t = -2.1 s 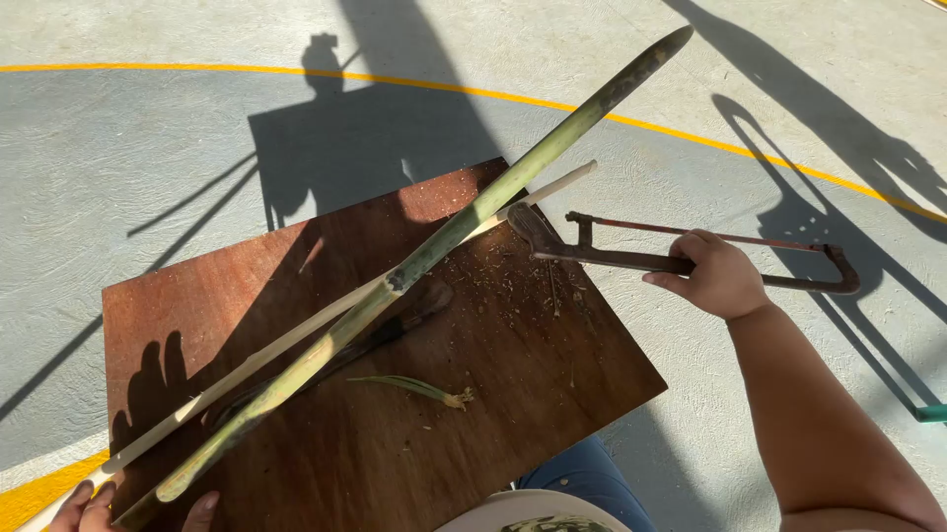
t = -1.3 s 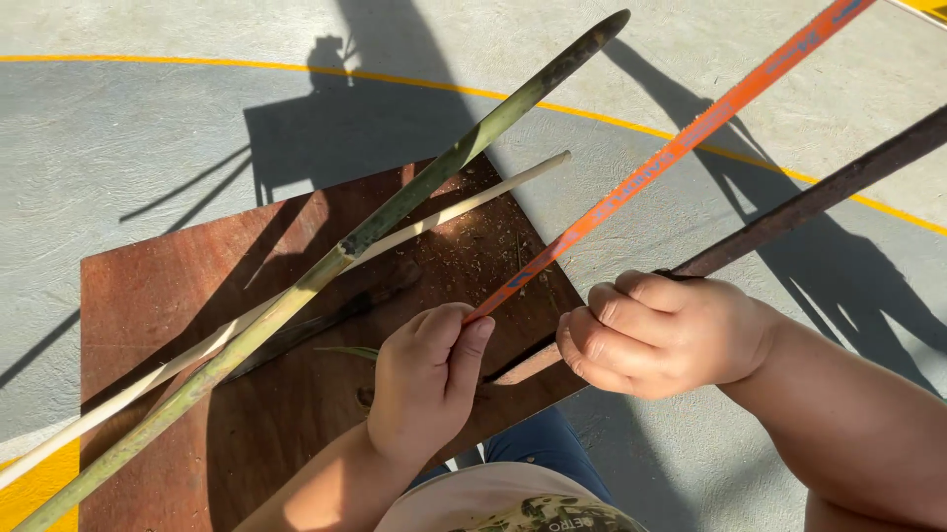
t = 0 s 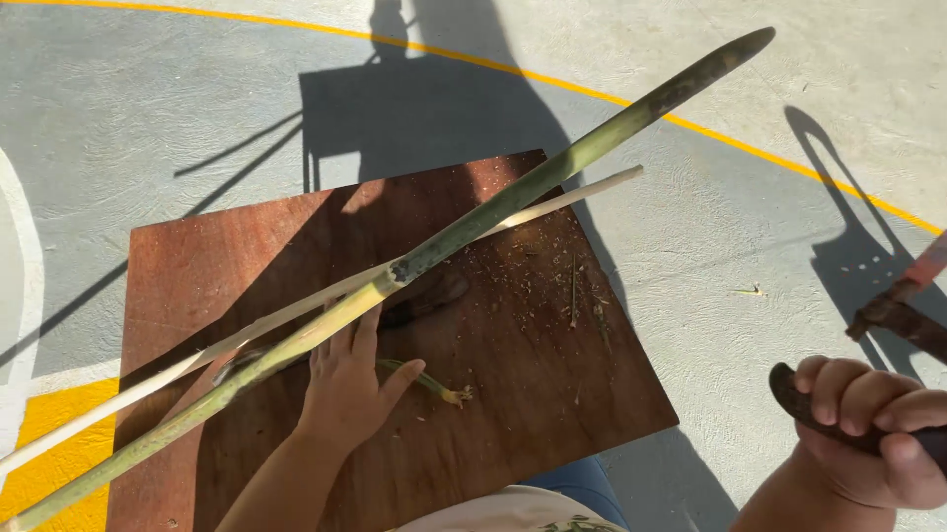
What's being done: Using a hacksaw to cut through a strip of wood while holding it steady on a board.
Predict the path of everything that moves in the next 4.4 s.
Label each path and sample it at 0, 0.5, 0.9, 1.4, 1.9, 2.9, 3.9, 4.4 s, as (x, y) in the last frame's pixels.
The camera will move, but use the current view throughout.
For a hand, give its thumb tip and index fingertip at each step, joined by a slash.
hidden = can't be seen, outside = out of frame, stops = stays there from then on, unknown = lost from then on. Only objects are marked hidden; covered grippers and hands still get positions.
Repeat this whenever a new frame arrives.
rusty hacksaw with orange blade: (910, 325) (860, 188) (789, 151) (795, 108) (763, 94) (811, 217) (661, 225) (788, 232)
long pale wooden strip: (314, 301) (314, 327) (331, 309) (339, 296) (337, 276) (474, 364) (322, 397) (394, 368)
left hand: (417, 366)/(376, 301) (401, 311)/(372, 293) (409, 305)/(382, 282) (421, 311)/(420, 291) (504, 332)/(492, 316) (653, 397)/(652, 381) (435, 421)/(445, 382) (576, 382)/(569, 368)
right hand: (888, 454)/(872, 438) (781, 332)/(783, 349) (730, 314)/(733, 323) (727, 288)/(738, 294) (724, 270)/(738, 264) (791, 369)/(807, 374) (689, 380)/(704, 392) (781, 359)/(786, 364)

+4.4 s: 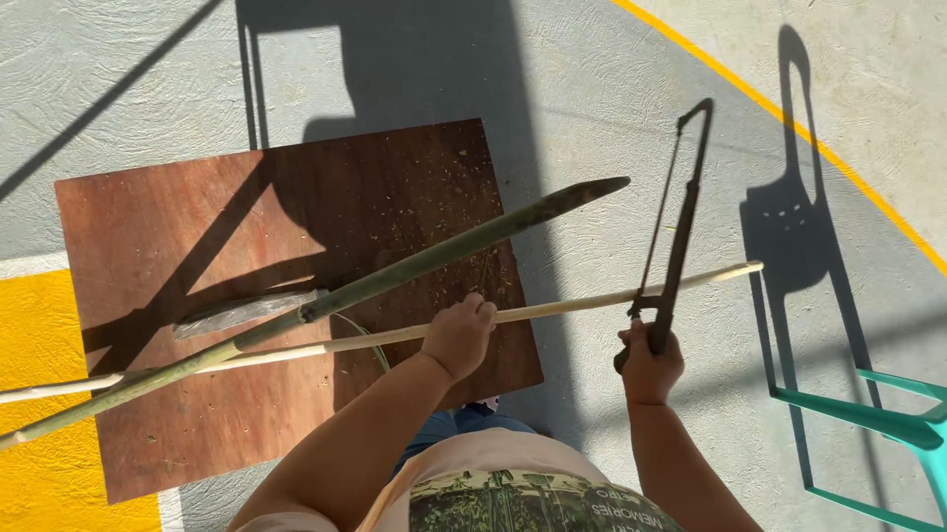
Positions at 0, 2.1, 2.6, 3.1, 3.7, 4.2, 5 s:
rusty hacksaw with orange blade: (682, 236) (755, 232) (696, 242) (694, 256) (629, 275) (630, 265) (633, 360)
long pale wooden strip: (363, 341) (335, 387) (338, 381) (365, 393) (369, 377) (399, 364) (387, 363)
left hand: (495, 327)/(493, 316) outside outside/(101, 489) (43, 516)/(84, 504) (188, 405)/(136, 404) (520, 325)/(521, 308) (508, 321)/(522, 300)
right hand: (641, 327)/(644, 330) (698, 322)/(707, 322) (648, 308)/(659, 310) (639, 289)/(651, 299) (590, 277)/(600, 280) (584, 277)/(598, 283) (674, 525)/(674, 525)

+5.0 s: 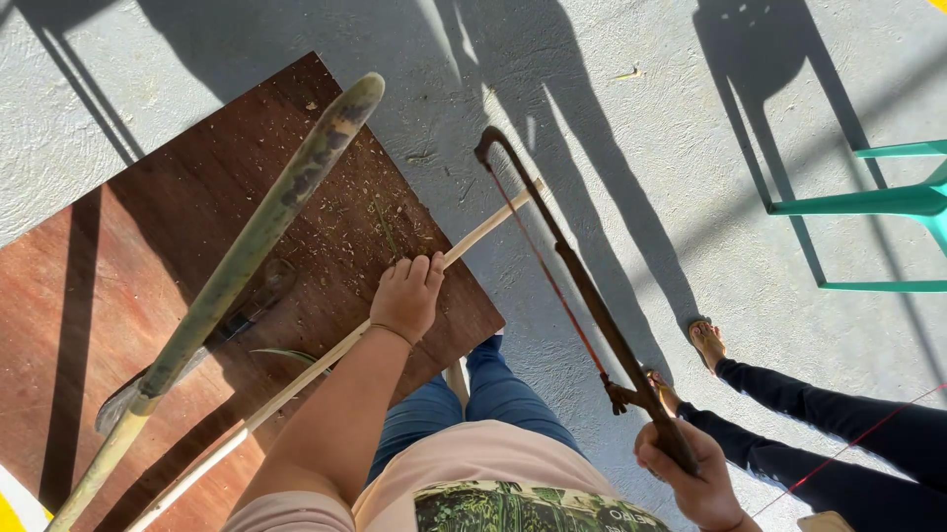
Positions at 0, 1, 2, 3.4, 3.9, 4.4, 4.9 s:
rusty hacksaw with orange blade: (580, 281) (512, 277) (517, 296) (518, 304) (533, 309) (534, 311) (516, 295)
long pale wooden strip: (303, 380) (285, 368) (277, 373) (285, 366) (278, 363) (279, 367) (279, 358)
left hand: (431, 280)/(440, 252) (441, 266)/(434, 254) (439, 266)/(433, 254) (437, 261)/(430, 250) stops
right hand: (646, 448)/(647, 447) (585, 414)/(587, 410) (598, 434)/(600, 432) (602, 445)/(605, 445) (616, 453)/(621, 451) (613, 452)/(620, 455) (593, 436)/(597, 437)

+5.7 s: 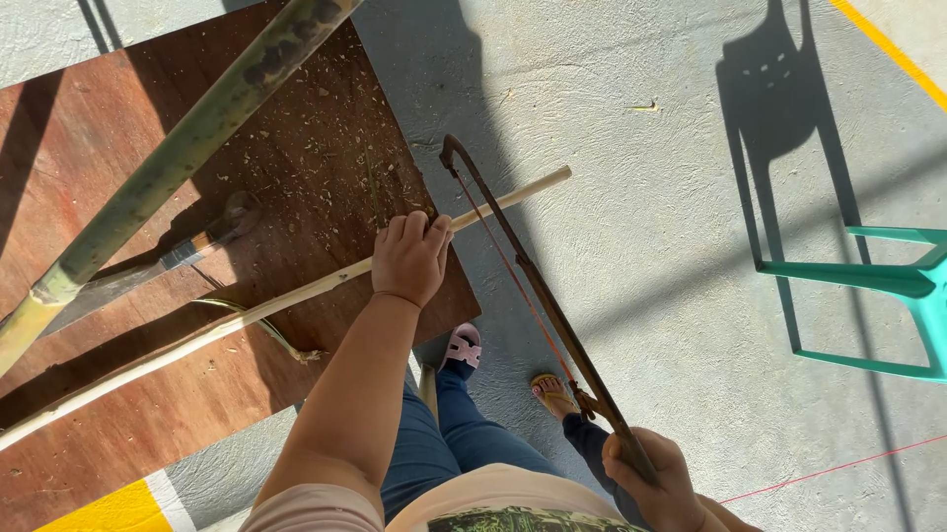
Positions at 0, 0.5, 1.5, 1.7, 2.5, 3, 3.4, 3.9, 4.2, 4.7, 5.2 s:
rusty hacksaw with orange blade: (543, 296) (538, 300) (520, 284) (545, 312) (532, 291) (644, 279) (570, 300) (548, 290) (545, 287) (540, 286) (554, 310)
long pale wooden strip: (262, 310) (261, 312) (259, 322) (254, 309) (252, 310) (260, 301) (259, 300) (252, 304) (251, 301) stops
right hand: (608, 463)/(611, 463) (608, 459)/(613, 463) (596, 450)/(601, 452) (630, 482)/(633, 478) (599, 445)/(608, 448) (690, 477)/(694, 463) (644, 471)/(652, 470) (615, 455)/(619, 455) (608, 455)/(615, 457) (604, 450)/(607, 450) (629, 468)/(627, 484)

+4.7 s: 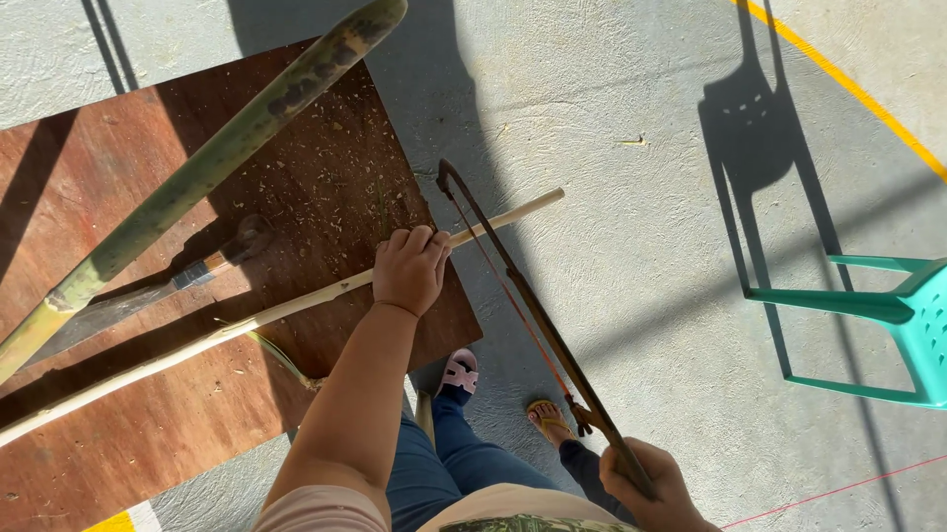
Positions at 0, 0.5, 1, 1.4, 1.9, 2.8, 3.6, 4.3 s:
rusty hacksaw with orange blade: (537, 310) (551, 334) (528, 295) (516, 271) (510, 273) (522, 297) (538, 316) (538, 327)
long pale wooden strip: (257, 319) (252, 320) (249, 324) (242, 322) (243, 326) (222, 328) (227, 334) (224, 343)
left hand: (447, 249)/(443, 237) (444, 244)/(439, 231) (442, 244)/(437, 234) (443, 246)/(439, 234) (437, 243)/(432, 234) (432, 241)/(431, 228) (420, 262)/(424, 245) (330, 266)/(269, 245)
right hand: (604, 473)/(607, 474) (630, 492)/(628, 508) (602, 469)/(604, 472) (578, 436)/(583, 441) (574, 461)/(564, 401) (593, 443)/(595, 445) (620, 470)/(619, 478) (616, 474)/(615, 483)

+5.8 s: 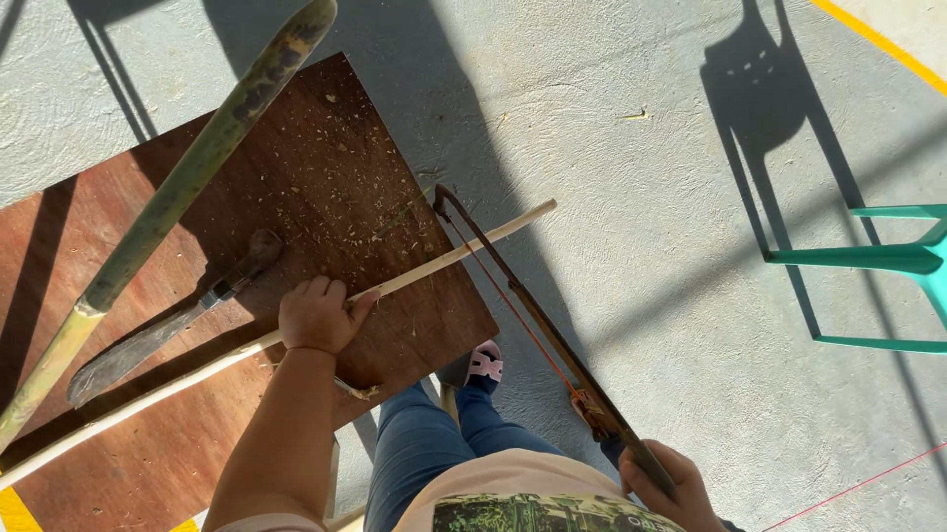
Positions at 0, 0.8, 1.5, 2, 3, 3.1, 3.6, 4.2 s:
rusty hacksaw with orange blade: (545, 325) (533, 320) (542, 330) (543, 328) (541, 338) (548, 354) (524, 315) (509, 297)
long pale wooden strip: (262, 343) (272, 364) (277, 364) (270, 348) (274, 344) (274, 351) (267, 338) (266, 335)
left hand: (374, 290)/(340, 303) (441, 256)/(431, 248) (441, 254)/(428, 249) (440, 259)/(428, 254) (439, 256)/(428, 252) (439, 255)/(427, 251) (437, 254)/(425, 248) (433, 248)/(420, 244)
right hand: (628, 466)/(627, 470) (622, 461)/(622, 457) (641, 481)/(641, 476) (645, 486)/(646, 481) (631, 478)/(629, 470) (651, 492)/(647, 484) (609, 442)/(607, 436) (590, 433)/(590, 422)

